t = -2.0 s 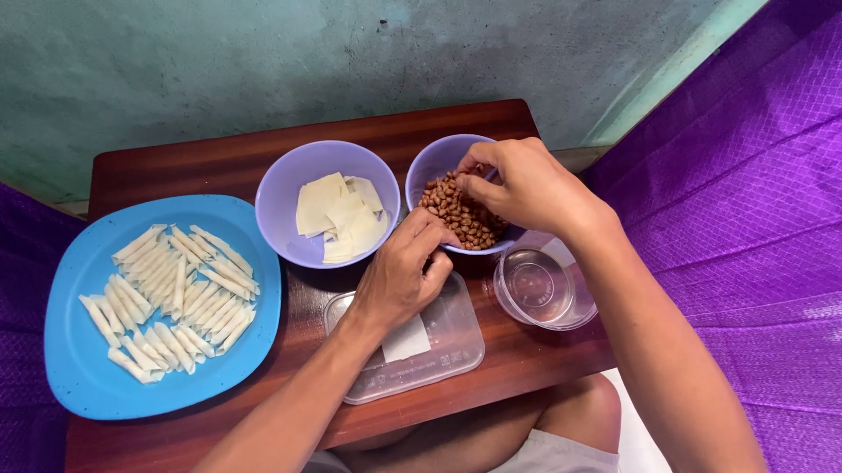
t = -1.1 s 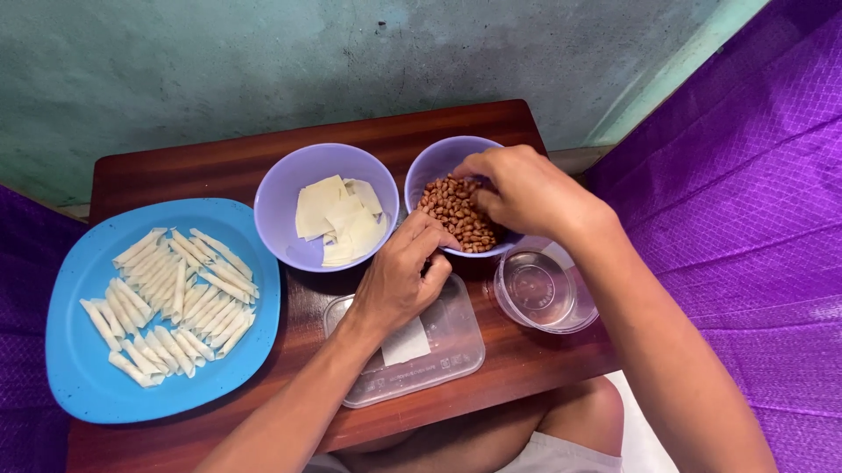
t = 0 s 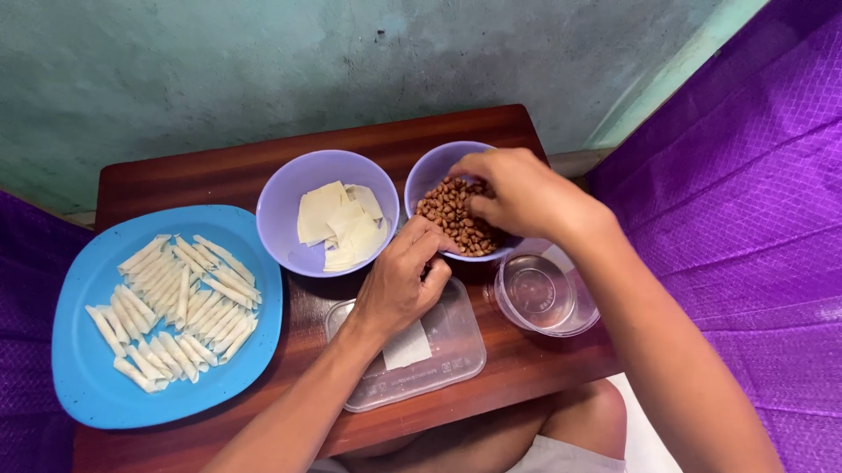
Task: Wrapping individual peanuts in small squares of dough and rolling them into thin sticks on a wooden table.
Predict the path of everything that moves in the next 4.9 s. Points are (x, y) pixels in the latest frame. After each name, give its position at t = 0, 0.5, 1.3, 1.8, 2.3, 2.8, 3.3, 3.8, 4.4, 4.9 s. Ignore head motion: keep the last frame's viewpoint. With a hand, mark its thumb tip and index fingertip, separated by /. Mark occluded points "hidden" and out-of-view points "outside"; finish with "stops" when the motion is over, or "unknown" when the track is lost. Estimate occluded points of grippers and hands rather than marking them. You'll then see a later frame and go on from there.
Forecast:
single peanut: hidden hidden hidden hidden hidden hidden hidden hidden (467, 256) (433, 338)
left hand: (438, 254)/(455, 254) (438, 255)/(454, 254) (436, 255)/(452, 255) (437, 254)/(453, 253) (438, 254)/(454, 253) (437, 256)/(454, 256) (437, 258)/(454, 258) (435, 256)/(452, 257) (416, 269)/(435, 250) (404, 360)/(398, 341)
right hand: (474, 203)/(457, 179) (462, 238)/(444, 203) (463, 231)/(440, 187) (478, 193)/(466, 182) (475, 185)/(472, 189) (486, 193)/(485, 194) (481, 181)/(482, 213) (471, 193)/(474, 219) (476, 262)/(469, 248) (438, 337)/(428, 327)

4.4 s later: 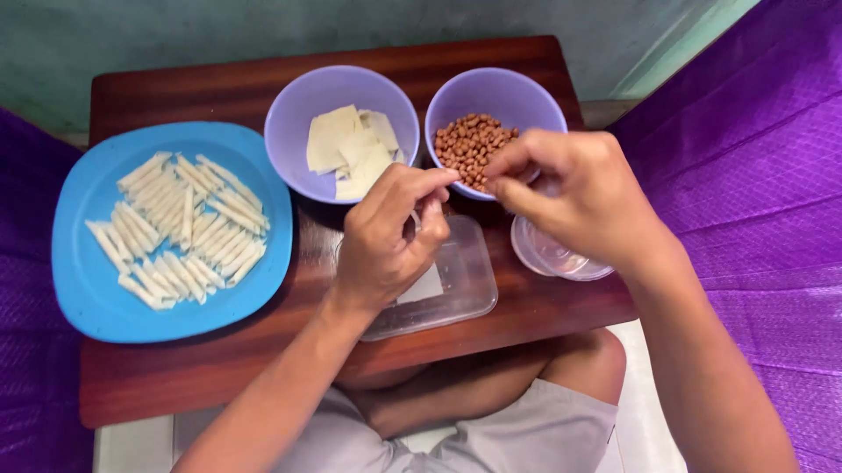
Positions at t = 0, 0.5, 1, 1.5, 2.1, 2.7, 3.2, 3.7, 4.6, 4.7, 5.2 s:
small dough wrapper: (422, 285) (421, 269) (413, 265) (411, 262) stops
single peanut: (489, 185) (446, 270) hidden hidden hidden hidden hidden hidden hidden hidden hidden
left hand: (438, 192)/(459, 172) (415, 292)/(410, 274) (409, 289)/(404, 282) (406, 285)/(402, 283) (410, 287)/(405, 285) (409, 286)/(405, 285) (411, 290)/(408, 288) (411, 289)/(407, 288) (411, 286)/(405, 283) stops
right hand: (498, 192)/(492, 177) (452, 271)/(442, 259) (432, 279)/(426, 278) (425, 283)/(416, 280) (423, 282)/(416, 279) (421, 284)/(417, 281) (422, 281)/(416, 279) stops

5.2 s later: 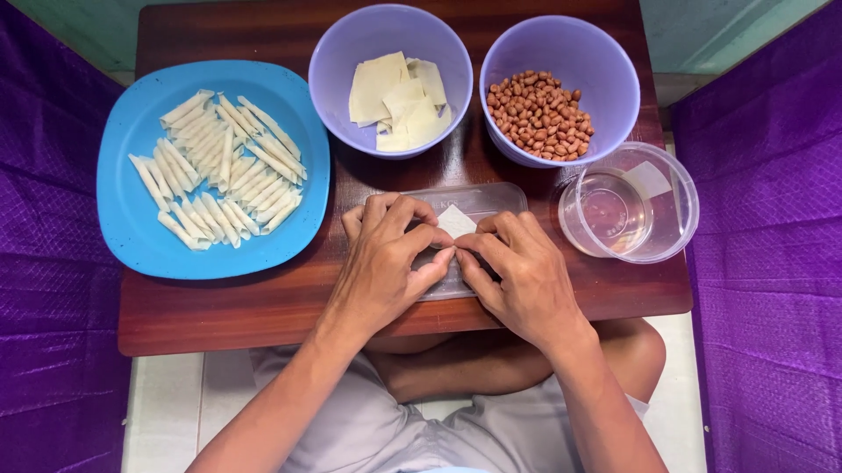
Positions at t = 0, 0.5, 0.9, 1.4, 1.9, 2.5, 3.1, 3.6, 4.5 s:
left hand: (453, 253)/(446, 248) (451, 253)/(447, 247) (450, 249)/(443, 246) (449, 247)/(445, 241) (450, 243)/(445, 236) (451, 240)/(446, 231) (450, 255)/(441, 242) (449, 252)/(442, 241) (454, 275)/(454, 254)
right hand: (461, 248)/(462, 246) (462, 244)/(461, 245) (462, 243)/(458, 243) (463, 240)/(459, 240) (460, 235)/(458, 233) (462, 232)/(458, 228) (460, 238)/(455, 238) (459, 239)/(453, 234) (469, 248)/(467, 234)

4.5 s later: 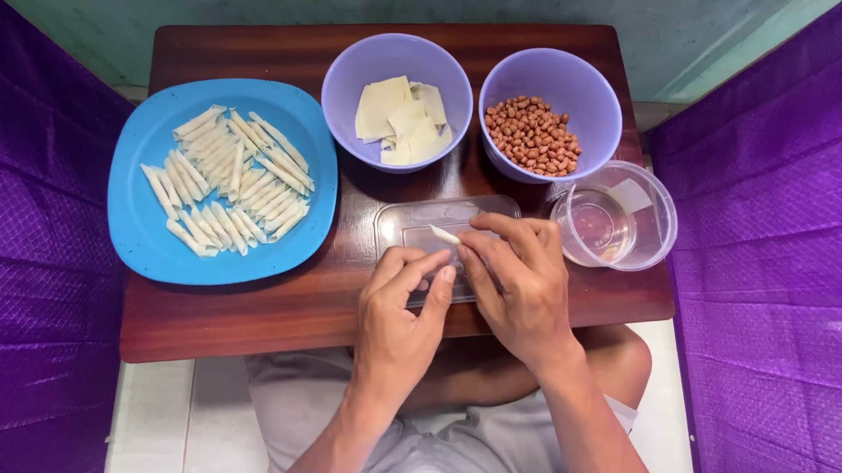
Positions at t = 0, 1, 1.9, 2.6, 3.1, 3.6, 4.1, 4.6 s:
small dough wrapper: (449, 236) (537, 261) (575, 247) (575, 248) (578, 250) (577, 251) (582, 254) (593, 260)
left hand: (450, 276)/(449, 257) (546, 267)/(543, 276) (576, 253)/(574, 260) (578, 254)/(575, 264) (580, 255)/(577, 265) (579, 255)/(577, 265) (583, 259)/(581, 267) (595, 269)/(587, 263)
right hand: (463, 251)/(462, 238) (660, 262)/(647, 247) (650, 227)/(611, 234) (630, 272)/(614, 261) (666, 301)/(651, 299) (631, 283)/(599, 267) (649, 258)/(620, 223) (648, 285)/(640, 237)

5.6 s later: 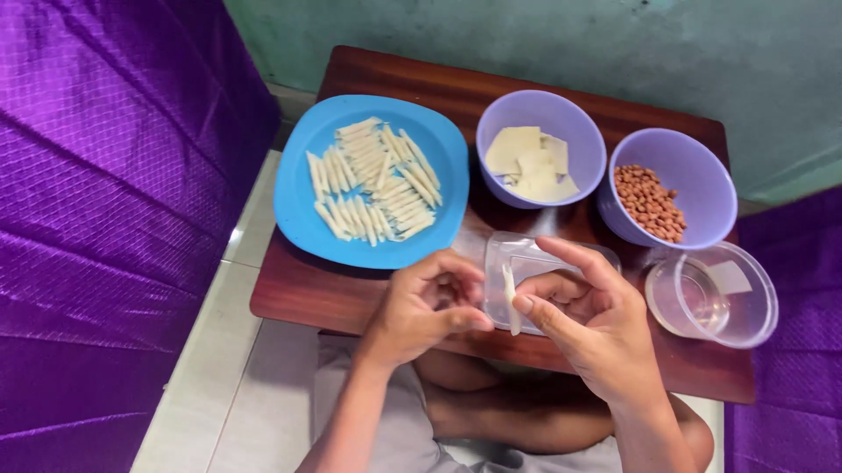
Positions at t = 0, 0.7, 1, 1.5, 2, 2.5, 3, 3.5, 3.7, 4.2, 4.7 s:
small dough wrapper: (510, 298) (387, 183) (391, 189) hidden hidden hidden hidden hidden hidden hidden hidden
layered dough squares: hidden hidden hidden hidden hidden (524, 156) (555, 142) (568, 135) (571, 136) (568, 135) (554, 147)
left hand: (487, 327)/(480, 283) (352, 183)/(351, 178) (348, 180)/(351, 175) (495, 126)/(492, 99) (535, 112)/(544, 96) (533, 111)/(542, 95) (544, 144)/(540, 124) (527, 149)/(539, 127) (526, 157)/(542, 137) (540, 160)/(551, 131) (556, 170)/(560, 160)
right hand: (527, 311)/(539, 244) (397, 192)/(390, 148) (409, 185)/(402, 145) (606, 120)/(594, 97) (532, 181)/(527, 161) (548, 182)/(537, 161) (566, 152)/(571, 107) (592, 139)/(591, 99) (594, 139)/(593, 98) (600, 136)/(602, 91) (585, 147)/(586, 94)

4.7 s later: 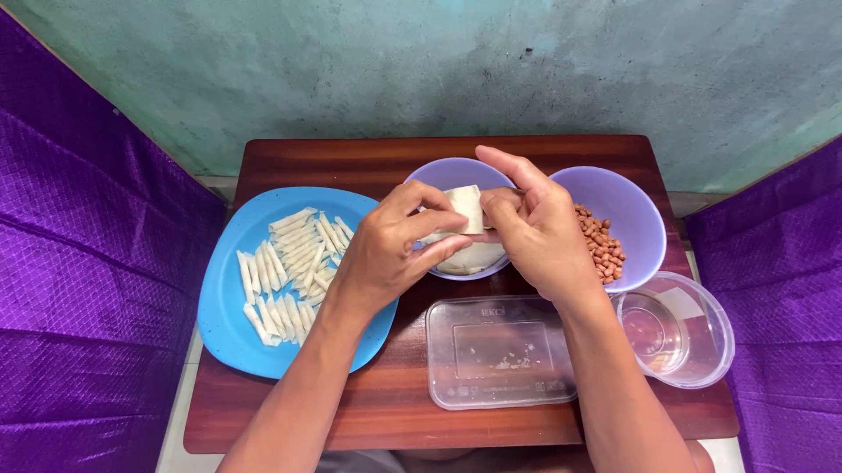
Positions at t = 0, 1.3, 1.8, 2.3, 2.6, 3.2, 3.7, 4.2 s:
layered dough squares: (460, 210) (450, 210) (447, 210) (441, 212) (439, 212) (437, 211) (438, 215) (452, 215)
left hand: (465, 235)/(465, 225) (453, 223)/(455, 220) (451, 226)/(451, 221) (447, 225)/(449, 223) (447, 225)/(446, 226) (441, 222)/(443, 220) (445, 227)/(445, 225) (438, 226)/(435, 228)
right hand: (495, 202)/(483, 150) (464, 217)/(483, 156) (458, 221)/(477, 156) (454, 222)/(471, 159) (453, 223)/(466, 158) (455, 223)/(465, 160) (454, 222)/(468, 160) (476, 210)/(489, 158)

